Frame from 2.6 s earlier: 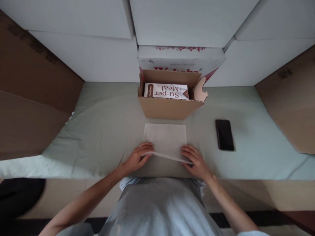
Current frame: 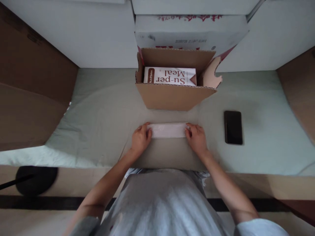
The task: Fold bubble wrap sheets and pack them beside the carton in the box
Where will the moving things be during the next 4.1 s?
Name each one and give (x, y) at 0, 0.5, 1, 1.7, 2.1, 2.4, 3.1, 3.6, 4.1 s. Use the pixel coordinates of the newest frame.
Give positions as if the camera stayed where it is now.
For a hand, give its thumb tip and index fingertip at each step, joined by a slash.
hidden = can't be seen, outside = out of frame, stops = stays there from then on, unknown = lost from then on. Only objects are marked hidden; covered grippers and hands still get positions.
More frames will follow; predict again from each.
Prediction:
bubble wrap sheet: (168, 130) (164, 131) (160, 136) (158, 132) (161, 133) (160, 129) (169, 138) (220, 63) (200, 87)
left hand: (149, 130)/(150, 124) (169, 145)/(173, 135) (159, 155)/(168, 145) (156, 140)/(157, 132) (160, 144)/(158, 130) (156, 127)/(154, 119) (165, 142)/(169, 132) (202, 93)/(193, 79) (191, 105)/(180, 92)
right hand: (187, 130)/(185, 124) (184, 135)/(182, 131) (174, 156)/(166, 153) (165, 146)/(158, 139) (165, 138)/(161, 129) (162, 138)/(158, 126) (176, 141)/(175, 123) (240, 47)/(237, 33) (207, 82)/(202, 80)

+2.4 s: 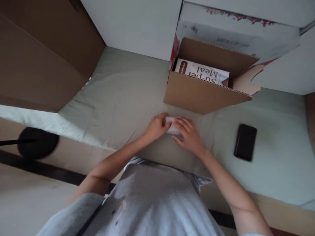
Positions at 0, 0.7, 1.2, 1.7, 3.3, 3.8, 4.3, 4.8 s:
bubble wrap sheet: (172, 125) (184, 136) (262, 71) (229, 92) hidden (225, 123) (225, 101) (232, 98)
open cardboard box with Su-per Meal carton: (207, 79) (207, 79) (207, 79) (207, 79) hidden (190, 122) (198, 94) (198, 92)
left hand: (170, 123)/(168, 114) (180, 139)/(186, 129) (244, 96)/(231, 81) (222, 108)/(209, 92) unknown
right hand: (174, 134)/(172, 122) (191, 140)/(197, 122) (301, 57)/(304, 41) (240, 88)/(236, 85) unknown

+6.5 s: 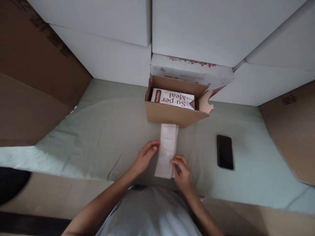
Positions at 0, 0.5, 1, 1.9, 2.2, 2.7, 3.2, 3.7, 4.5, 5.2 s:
bubble wrap sheet: (167, 151) (164, 152) (166, 155) (174, 155) (174, 155) (170, 154) (165, 149) (165, 148) (166, 146) (166, 145)
left hand: (157, 147)/(160, 144) (154, 148)/(154, 139) (142, 163)/(150, 161) (169, 151)/(171, 141) (166, 157)/(165, 140) (154, 184)/(163, 173) (148, 164)/(152, 162) (149, 152)/(149, 149) (147, 156)/(153, 152) (149, 141)/(149, 133)
right hand: (176, 164)/(170, 163) (178, 162)/(175, 159) (184, 163)/(180, 161) (173, 149)/(172, 136) (181, 151)/(188, 139) (180, 175)/(186, 157) (181, 168)/(178, 165) (180, 160)/(177, 156) (183, 161)/(180, 157) (182, 145)/(185, 140)

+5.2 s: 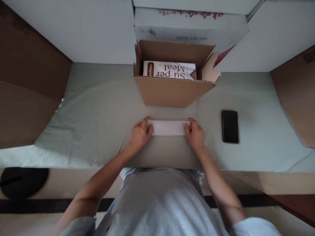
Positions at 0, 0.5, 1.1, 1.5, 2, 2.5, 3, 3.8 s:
bubble wrap sheet: (168, 128) (163, 128) (162, 136) (160, 134) (158, 133) (156, 129) (153, 127) (179, 150)
left hand: (150, 125)/(148, 118) (171, 143)/(175, 134) (159, 152)/(163, 143) (155, 143)/(157, 135) (160, 150)/(159, 135) (150, 130)/(152, 131) (142, 127)/(144, 131) (181, 167)/(186, 135)
right hand: (185, 125)/(187, 120) (182, 131)/(183, 125) (170, 149)/(165, 146) (166, 144)/(165, 134) (166, 144)/(158, 140) (164, 138)/(157, 131) (160, 133)/(154, 125) (187, 148)/(183, 142)

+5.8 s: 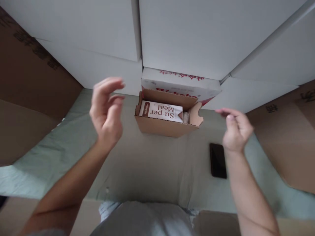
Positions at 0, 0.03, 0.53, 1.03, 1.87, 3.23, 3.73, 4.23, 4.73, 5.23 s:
bubble wrap sheet: (186, 118) (186, 118) (197, 144) (192, 145) (185, 129) (185, 125) (190, 122) (187, 175) (156, 172) (153, 177)
open cardboard box with Su-per Meal carton: (166, 115) (166, 115) (171, 138) (168, 145) (164, 123) (166, 118) (168, 119) stops
left hand: (126, 106)/(126, 88) (115, 110)/(111, 90) (143, 159)/(138, 143) (138, 170)/(136, 159) (143, 148)/(134, 132) (156, 136)/(139, 125) (154, 135)/(135, 122) (152, 138)/(137, 127) (153, 164)/(154, 161) (154, 168)/(155, 164)
right hand: (221, 120)/(213, 110) (224, 123)/(217, 112) (199, 181)/(203, 161) (184, 180)/(186, 161) (212, 135)/(213, 123) (191, 118)/(184, 116) (201, 113)/(190, 113) (204, 191)/(200, 189) (173, 182)/(170, 176) (162, 179)/(162, 179)

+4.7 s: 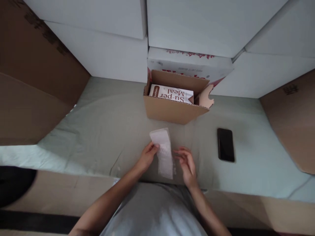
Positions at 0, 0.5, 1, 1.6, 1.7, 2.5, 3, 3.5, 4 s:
bubble wrap sheet: (163, 152) (161, 157) (166, 149) (166, 155) (164, 151) (164, 147) (165, 143) stops
left hand: (161, 144)/(162, 143) (162, 147)/(163, 146) (155, 140)/(157, 139) (156, 149)/(158, 145) (149, 144)/(151, 144) (147, 163)/(154, 159) (147, 150)/(148, 139) (148, 158)/(151, 147) (145, 144)/(147, 140)
right hand: (181, 161)/(177, 155) (170, 158)/(170, 158) (183, 155)/(178, 146) (178, 153)/(173, 153) (180, 151)/(178, 150) (177, 171)/(173, 157) (184, 156)/(183, 146) (182, 160)/(179, 150) (186, 148)/(185, 146)

